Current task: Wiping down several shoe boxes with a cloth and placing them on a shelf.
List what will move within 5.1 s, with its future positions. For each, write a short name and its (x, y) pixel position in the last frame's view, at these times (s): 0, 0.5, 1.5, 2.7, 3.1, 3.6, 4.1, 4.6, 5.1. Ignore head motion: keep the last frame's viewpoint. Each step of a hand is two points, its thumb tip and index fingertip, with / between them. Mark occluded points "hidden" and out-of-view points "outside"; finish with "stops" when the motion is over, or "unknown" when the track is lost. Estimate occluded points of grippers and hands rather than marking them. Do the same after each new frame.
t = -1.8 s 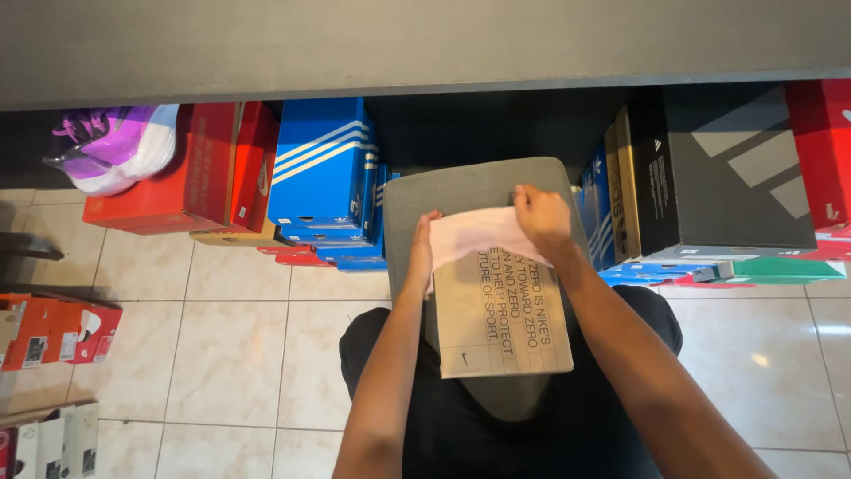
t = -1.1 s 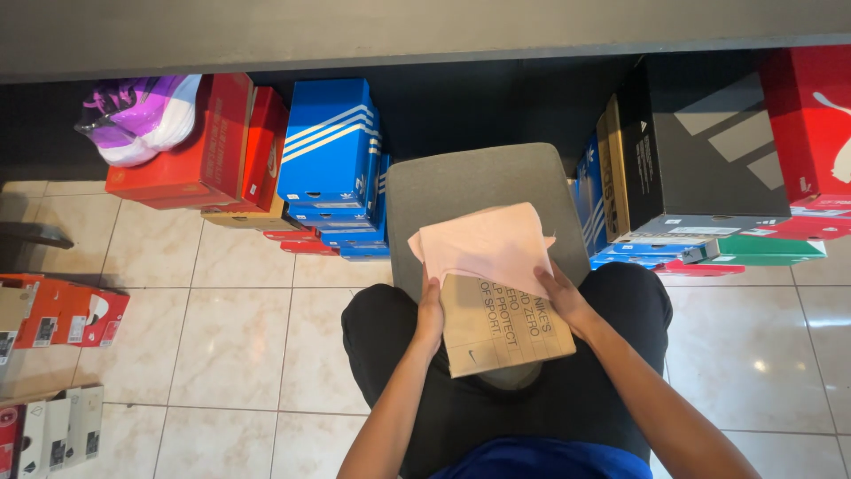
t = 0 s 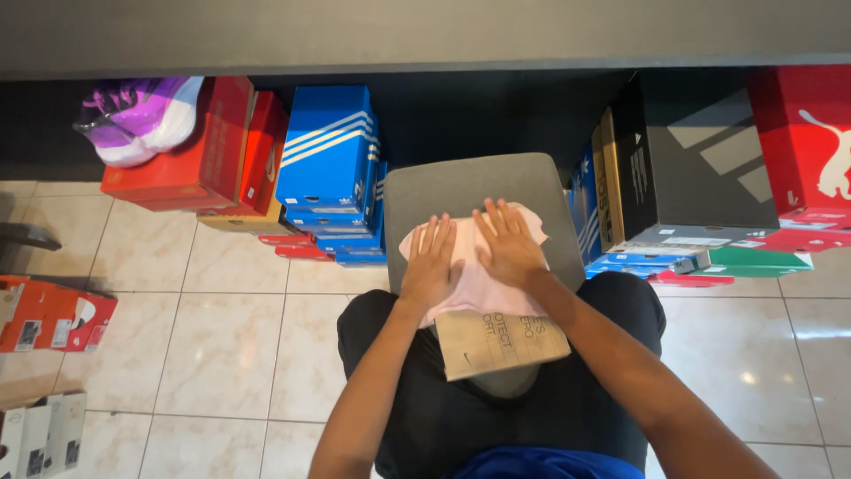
pink cloth: (472, 263) (504, 343) (464, 256) (478, 247) (507, 276) (480, 269) (510, 260) (514, 284) (497, 245)
brown Nike Move to Zero shoe box: (495, 306) (490, 293) (495, 318) (491, 307) (479, 310) (486, 309) (489, 302) (483, 306) (464, 265)
left hand: (461, 262)/(454, 223) (490, 373)/(485, 327) (424, 232)/(436, 232) (462, 315)/(416, 298) (456, 312)/(419, 299) (429, 310)/(424, 295) (434, 312)/(420, 296) (444, 259)/(423, 231) (391, 265)/(387, 256)
right hand: (478, 252)/(474, 212) (492, 358)/(483, 314) (458, 232)/(468, 240) (505, 223)/(504, 211) (531, 294)/(540, 272) (436, 296)/(420, 259) (514, 264)/(524, 255) (529, 314)/(561, 286) (518, 274)/(532, 273)

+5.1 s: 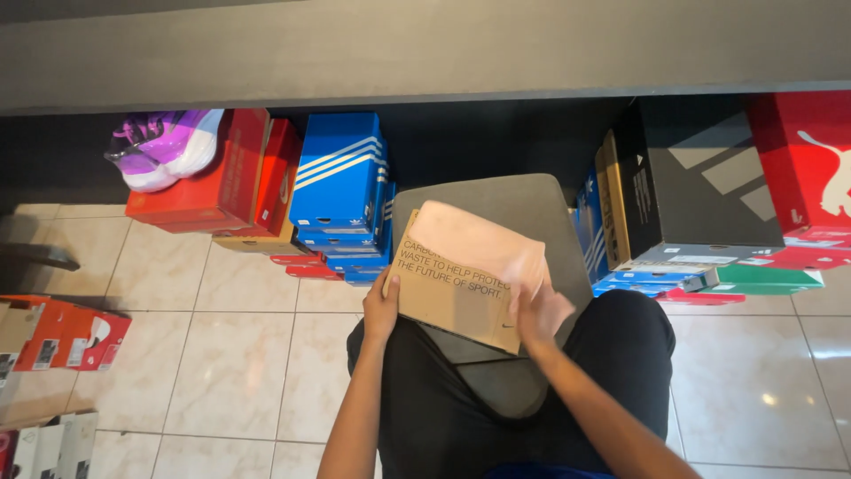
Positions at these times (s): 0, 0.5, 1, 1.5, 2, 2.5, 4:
pink cloth: (499, 257) (449, 262) (486, 244) (437, 268) (515, 244) (535, 255) (569, 340)
brown Nike Move to Zero shoe box: (465, 277) (474, 280) (469, 282) (475, 284) (473, 275) (474, 263) (508, 286)
left hand: (395, 276)/(391, 268) (388, 281)/(392, 269) (388, 289)/(390, 280) (383, 295)/(388, 287) (428, 302)/(392, 280) (424, 265)/(398, 246) (457, 290)/(455, 257)
right hand: (520, 285)/(533, 284) (426, 316)/(406, 287) (484, 284)/(492, 243) (408, 329)/(400, 300) (516, 255)/(531, 257) (524, 290)/(554, 282) (570, 380)/(585, 407)

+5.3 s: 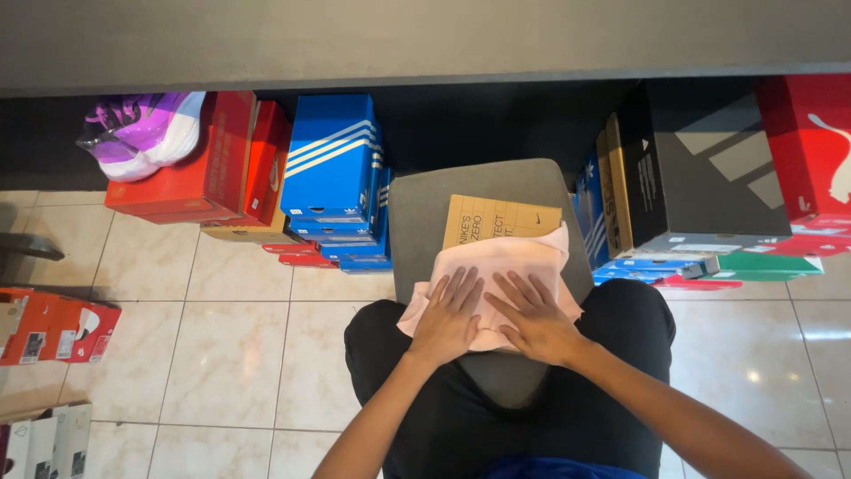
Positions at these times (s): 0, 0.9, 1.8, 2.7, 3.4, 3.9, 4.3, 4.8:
pink cloth: (492, 286) (501, 231) (497, 236) (529, 259) (533, 203) (530, 354) (544, 393) (544, 393)
brown Nike Move to Zero shoe box: (499, 266) (497, 280) (495, 276) (481, 295) (477, 228) (476, 234) (476, 239) (481, 267)
left hand: (478, 315)/(482, 283) (487, 269)/(485, 232) (495, 283)/(483, 246) (458, 344)/(419, 331) (428, 244)/(408, 224) (414, 265)/(409, 253) (414, 269)/(408, 256) (413, 299)/(404, 280)
right hand: (500, 328)/(487, 297) (496, 291)/(483, 246) (491, 264)/(478, 233) (563, 276)/(578, 292) (547, 195)/(550, 199) (519, 403)/(520, 413) (537, 279)/(545, 272) (554, 315)/(548, 293)

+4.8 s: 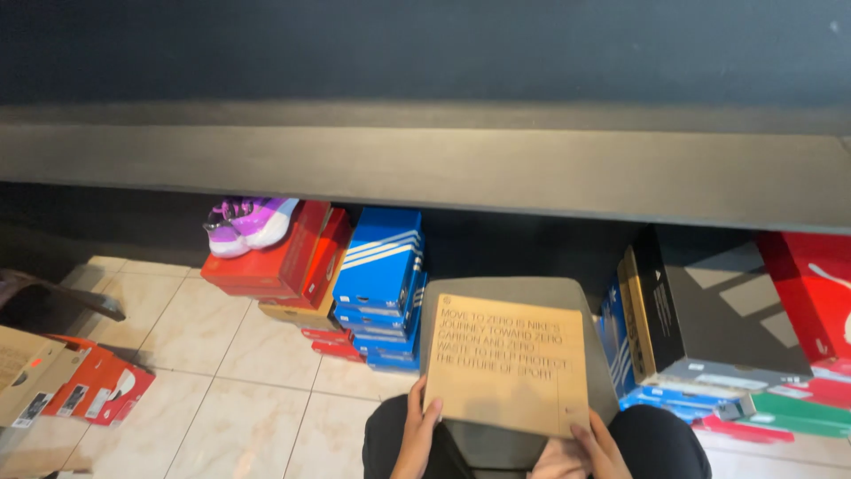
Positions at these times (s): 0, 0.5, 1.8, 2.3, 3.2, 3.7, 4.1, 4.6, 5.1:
pink cloth: (558, 462) (558, 462) hidden hidden (562, 465) (552, 467) (550, 474) (502, 459) outside
brown Nike Move to Zero shoe box: (508, 365) (524, 207) (342, 166) (242, 151) (217, 139) stops
black Adidas shoe box with grey stripes: (725, 306) (725, 306) (725, 306) (725, 306) (725, 306) (725, 306) (712, 284) (630, 331) (518, 361)
left hand: (438, 392)/(428, 373) (411, 255)/(409, 232) unknown
right hand: (576, 423)/(569, 400) (621, 288)/(612, 267) (416, 238)/(417, 196) (311, 216)/(294, 186) (552, 456)/(548, 442) (710, 337)/(705, 352) (708, 327)/(704, 355) (681, 378)/(683, 372) (569, 401)/(586, 360)

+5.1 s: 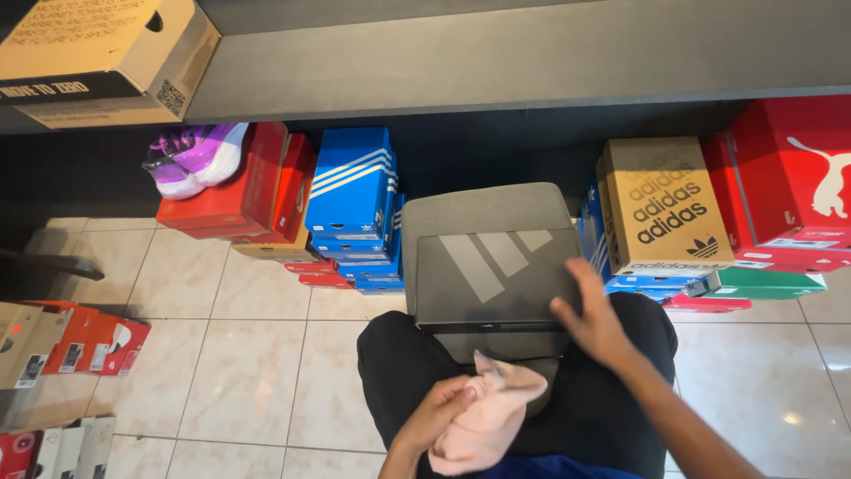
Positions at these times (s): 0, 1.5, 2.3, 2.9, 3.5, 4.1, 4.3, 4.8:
pink cloth: (487, 415) (432, 276) (514, 276) (487, 250) (504, 288) (477, 247) (532, 239) (530, 335)
black Adidas shoe box with grey stripes: (495, 277) (491, 262) (486, 258) (490, 261) (498, 262) (494, 263) (494, 265) (491, 286)
left hand: (475, 389)/(485, 394) (414, 289)/(397, 253) (514, 305)/(507, 262) (477, 246)/(464, 215) (500, 311)/(491, 276) (469, 246)/(452, 217) (517, 293)/(502, 253) (449, 271)/(420, 253)
right hand: (551, 309)/(567, 269) (410, 289)/(393, 262) (508, 311)/(499, 277) (472, 247)/(467, 220) (492, 320)/(487, 282) (463, 251)/(466, 235) (524, 232)/(543, 238) (533, 346)/(551, 338)

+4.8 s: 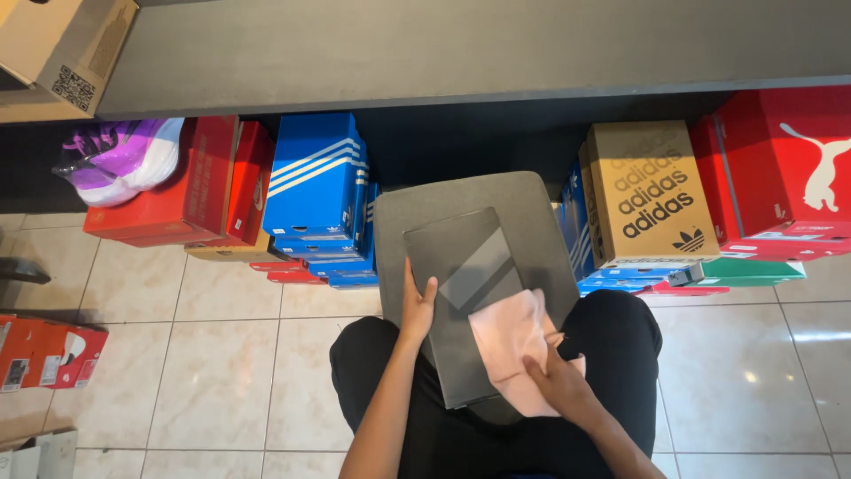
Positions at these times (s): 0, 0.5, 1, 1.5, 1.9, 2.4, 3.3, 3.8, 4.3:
pink cloth: (519, 346) (484, 227) (514, 339) (496, 260) (488, 361) (543, 237) (556, 250) (568, 288) (445, 271)
black Adidas shoe box with grey stripes: (479, 306) (481, 308) (476, 308) (486, 315) (494, 279) (481, 273) (472, 276) (466, 262) (475, 269)
left hand: (434, 280)/(405, 260) (438, 278)/(411, 257) (436, 280)/(408, 261) (437, 281)/(413, 263) (459, 231)/(452, 211) (472, 221)/(470, 197) (407, 296)/(385, 276) (389, 289)/(375, 267) (388, 293)/(376, 275)
right hand: (522, 359)/(541, 348) (472, 218)/(490, 219) (505, 328)/(515, 310) (483, 251)/(493, 254) (481, 348)/(507, 335) (542, 219)/(554, 227) (534, 225)/(549, 227) (565, 297)/(563, 298) (421, 283)/(400, 263)

